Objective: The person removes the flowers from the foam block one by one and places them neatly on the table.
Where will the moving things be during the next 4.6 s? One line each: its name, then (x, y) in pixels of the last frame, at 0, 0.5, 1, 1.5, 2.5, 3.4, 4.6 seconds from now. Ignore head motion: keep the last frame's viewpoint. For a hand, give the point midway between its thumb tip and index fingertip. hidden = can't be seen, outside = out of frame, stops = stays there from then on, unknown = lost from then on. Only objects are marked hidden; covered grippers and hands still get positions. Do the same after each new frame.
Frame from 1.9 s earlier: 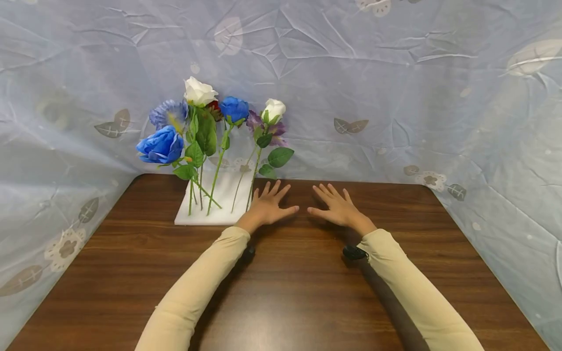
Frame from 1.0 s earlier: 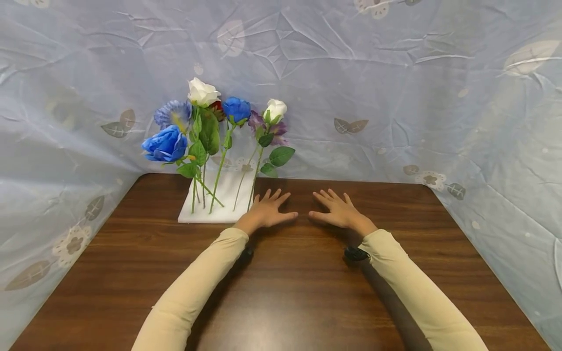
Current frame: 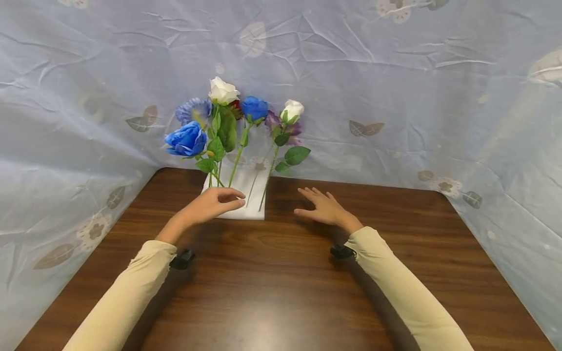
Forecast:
white foam block: (237, 192) (237, 192) (233, 194) (241, 195) (280, 201) (292, 201) (295, 201)
small white rose: (281, 141) (281, 141) (282, 141) (281, 141) (329, 147) (347, 149) (349, 152)
purple flower: (273, 137) (273, 137) (273, 137) (275, 137) (311, 140) (316, 142) (316, 143)
large blue rose: (198, 155) (198, 155) (199, 156) (209, 159) (264, 165) (280, 166) (278, 166)
left hand: (244, 199) (205, 190) (207, 198) (215, 203) (256, 208) (269, 208) (270, 207)
right hand: (296, 199) (272, 196) (258, 201) (260, 202) (302, 209) (316, 212) (326, 197)

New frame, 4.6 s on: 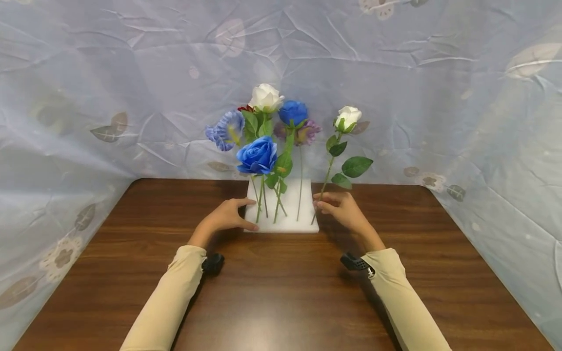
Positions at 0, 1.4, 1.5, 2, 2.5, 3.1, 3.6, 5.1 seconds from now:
small white rose: (335, 152) (329, 151) (322, 150) (331, 150) (334, 146) (336, 141) (347, 156) (343, 209)
right hand: (314, 201) (314, 201) (313, 200) (314, 201) (317, 197) (324, 193) (342, 209) (352, 240)

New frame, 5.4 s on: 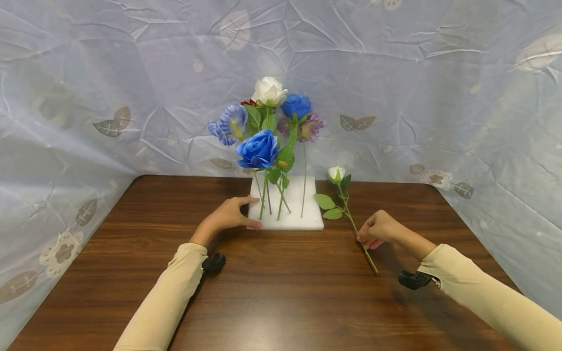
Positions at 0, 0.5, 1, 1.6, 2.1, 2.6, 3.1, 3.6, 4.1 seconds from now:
small white rose: (346, 207) (344, 208) (343, 208) (339, 183) stops
right hand: (356, 238) (356, 239) (353, 239) (352, 237) (340, 217) (319, 198) (305, 195) (300, 195) (300, 197)

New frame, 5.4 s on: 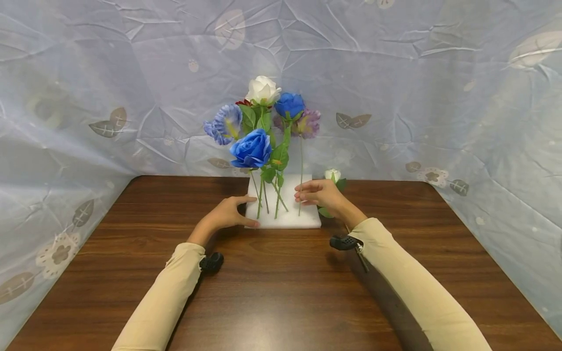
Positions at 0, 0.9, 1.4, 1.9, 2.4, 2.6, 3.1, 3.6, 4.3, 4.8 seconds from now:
purple flower: (301, 139) (307, 139) (317, 144) (327, 150) (333, 154) (338, 157) (358, 165) (362, 172) (360, 183) (354, 188)
right hand: (297, 192) (305, 193) (321, 201) (336, 206) (348, 209) (355, 211) (372, 221) (377, 224) (373, 229) (366, 231)

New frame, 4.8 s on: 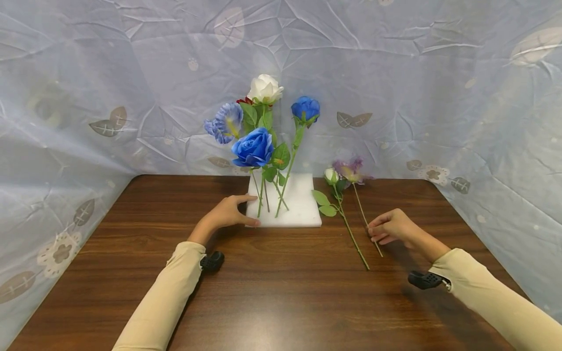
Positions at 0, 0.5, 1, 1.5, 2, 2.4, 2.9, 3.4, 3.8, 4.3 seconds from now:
right hand: (367, 229) (360, 232) (357, 233) (357, 232) (357, 232) (359, 227) (348, 208) (320, 198) (300, 198) (289, 199)

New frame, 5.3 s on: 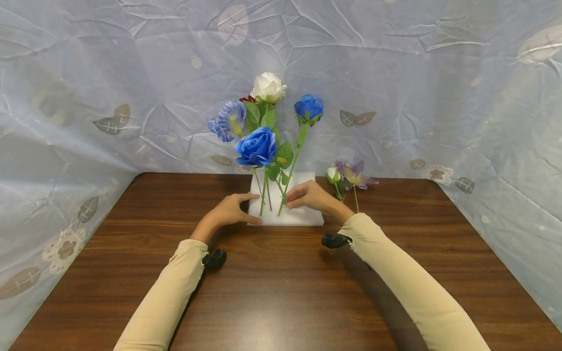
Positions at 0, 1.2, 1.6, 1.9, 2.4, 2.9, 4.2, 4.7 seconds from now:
large blue rose: (266, 162) (267, 158) (271, 157) (273, 155) (275, 139) (294, 143) (348, 169) (335, 175)
right hand: (285, 202) (286, 202) (286, 201) (287, 200) (288, 201) (312, 208) (359, 225) (345, 229)

